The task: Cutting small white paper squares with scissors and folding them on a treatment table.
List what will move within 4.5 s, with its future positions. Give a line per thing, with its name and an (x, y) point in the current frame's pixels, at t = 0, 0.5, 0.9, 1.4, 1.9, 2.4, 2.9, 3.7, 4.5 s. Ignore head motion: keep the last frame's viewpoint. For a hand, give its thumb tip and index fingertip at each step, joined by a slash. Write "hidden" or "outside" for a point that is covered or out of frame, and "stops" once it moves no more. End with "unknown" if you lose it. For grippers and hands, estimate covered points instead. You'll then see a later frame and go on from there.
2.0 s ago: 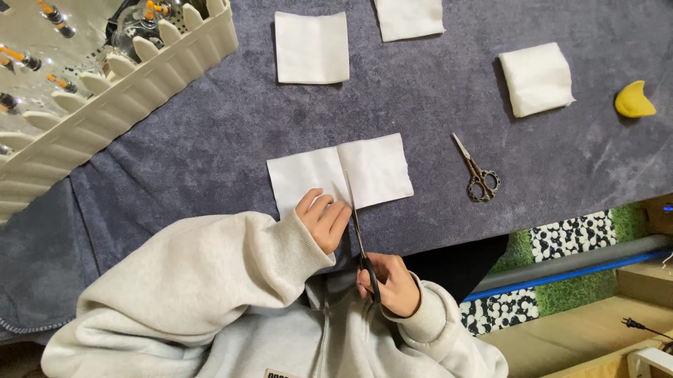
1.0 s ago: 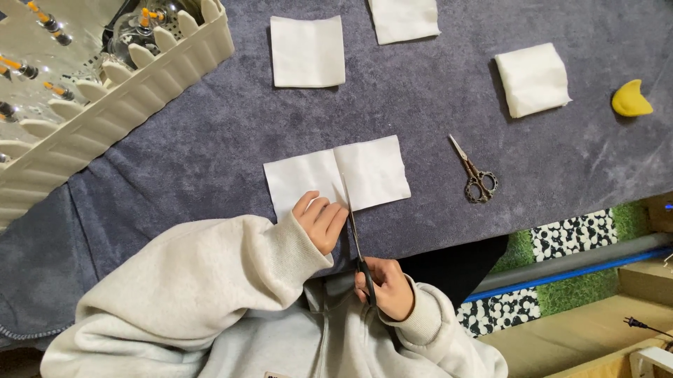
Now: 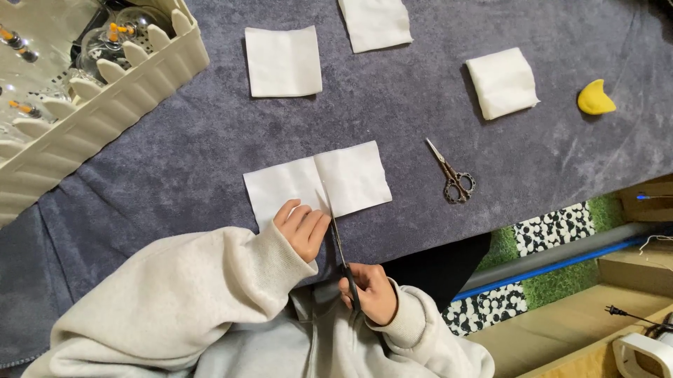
right hand: (338, 279)/(348, 295) (338, 279)/(348, 296) (336, 279)/(348, 295) (337, 278)/(349, 295) (335, 276)/(352, 294) (336, 278)/(347, 294) (342, 268)/(351, 295) stops

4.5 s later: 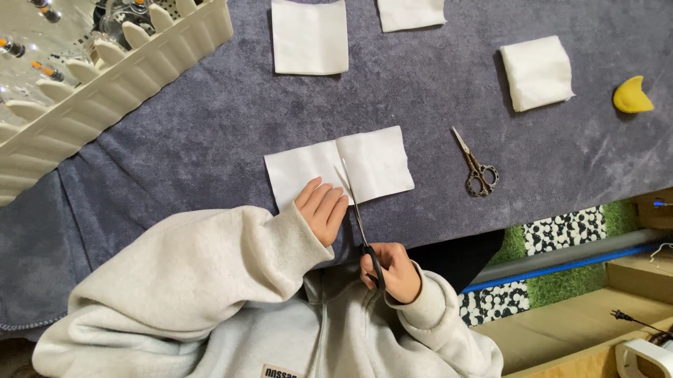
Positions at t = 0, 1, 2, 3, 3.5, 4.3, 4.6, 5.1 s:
black-handled scissors: (363, 237) (365, 231) (364, 233) (366, 227) (366, 221) stops
right hand: (358, 252)/(366, 279) (361, 247)/(368, 270) (361, 248)/(370, 273) (365, 244)/(369, 270) (368, 235)/(367, 264) (362, 235)/(368, 263) stops

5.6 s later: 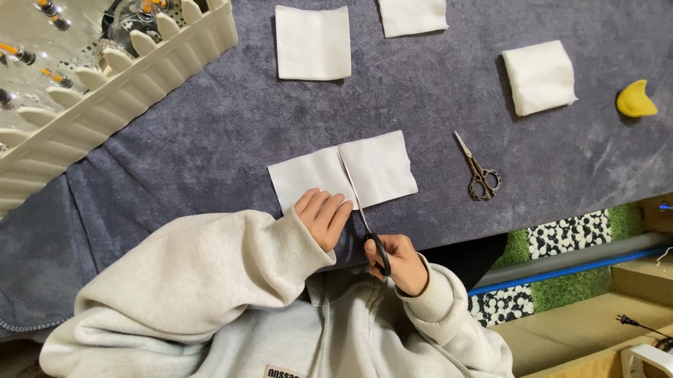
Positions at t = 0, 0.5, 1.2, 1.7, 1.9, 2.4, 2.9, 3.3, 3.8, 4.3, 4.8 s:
black-handled scissors: (366, 225) (366, 226) (364, 214) (362, 213) (362, 213) (362, 213) (361, 214) (363, 213) (360, 204) stops
right hand: (363, 238)/(374, 265) (361, 242)/(371, 269) (364, 227)/(370, 256) (361, 227)/(368, 255) (359, 227)/(367, 255) (358, 226)/(367, 256) (357, 227)/(367, 255) (360, 225)/(366, 256) (361, 216)/(368, 249) stops

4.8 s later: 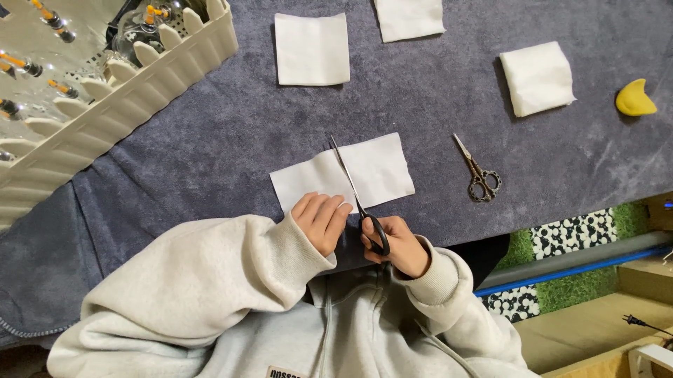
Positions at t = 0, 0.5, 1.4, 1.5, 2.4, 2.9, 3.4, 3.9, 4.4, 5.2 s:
black-handled scissors: (360, 207) (359, 207) (358, 203) (359, 201) (358, 200) (357, 200) (358, 201) (364, 206) (360, 198) (353, 189)
white paper square: (309, 185) (309, 185) (311, 186) (311, 187) (310, 186) (309, 185) (311, 185) (320, 195) (316, 193) (314, 194)
left hand: (351, 215)/(349, 207) (350, 214)/(348, 207) (351, 215)/(349, 208) (350, 215)/(349, 209) (351, 212)/(349, 208) (350, 212)/(348, 208) (349, 211)/(346, 207) (317, 171)/(307, 147) (328, 156)/(325, 152) (330, 156)/(330, 155)
right hand: (358, 218)/(366, 250) (358, 217)/(368, 248) (357, 215)/(366, 246) (357, 213)/(365, 244) (353, 209)/(365, 240) (353, 210)/(368, 240) (354, 211)/(368, 240) (357, 219)/(383, 240) (358, 209)/(365, 240) (352, 200)/(362, 232)

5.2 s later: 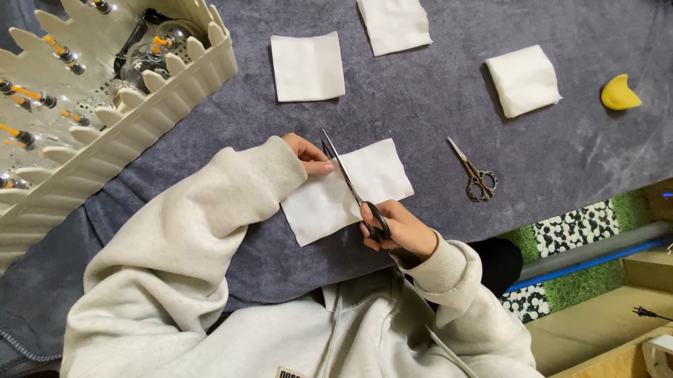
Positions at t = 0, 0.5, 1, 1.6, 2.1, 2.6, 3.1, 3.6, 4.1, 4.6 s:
black-handled scissors: (356, 195) (357, 196) (356, 196) (421, 190) (442, 161) stops
white paper square: (319, 204) (319, 202) (319, 203) (321, 204) (319, 206) (340, 207) (370, 184) (377, 174) stops
left hand: (332, 166)/(331, 165) (332, 167)/(335, 166) (330, 166)/(334, 166) (330, 166)/(332, 166) (326, 170)/(325, 170) (345, 174)/(344, 171) (339, 143)/(349, 143) (343, 159)/(348, 133) (357, 181)/(363, 171) (355, 219)/(379, 198)
right hand: (356, 206)/(367, 237) (355, 206)/(368, 236) (354, 204)/(369, 235) (454, 205)/(434, 228) (435, 187)/(456, 186) (385, 206)/(400, 181) (375, 181)/(384, 185) (381, 171)/(388, 172) stops

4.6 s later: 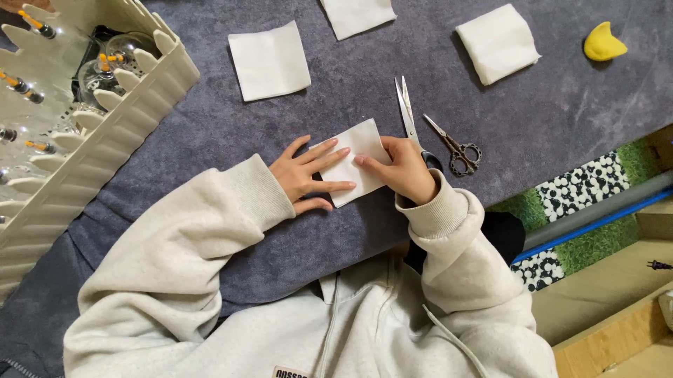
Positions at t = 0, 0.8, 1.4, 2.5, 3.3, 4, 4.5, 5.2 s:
white paper square: (350, 163) (349, 164) (350, 163) (353, 163) (367, 149) outside stops
left hand: (332, 210)/(354, 186) (330, 210)/(350, 192) (332, 213)/(345, 194) (330, 209)/(349, 192) (328, 210)/(347, 176) (322, 183)/(334, 159) stops
right hand: (355, 158)/(362, 153) (361, 158)/(370, 152) (332, 191)/(339, 147) (362, 150)/(378, 143) (375, 148)/(382, 135) outside outside outside

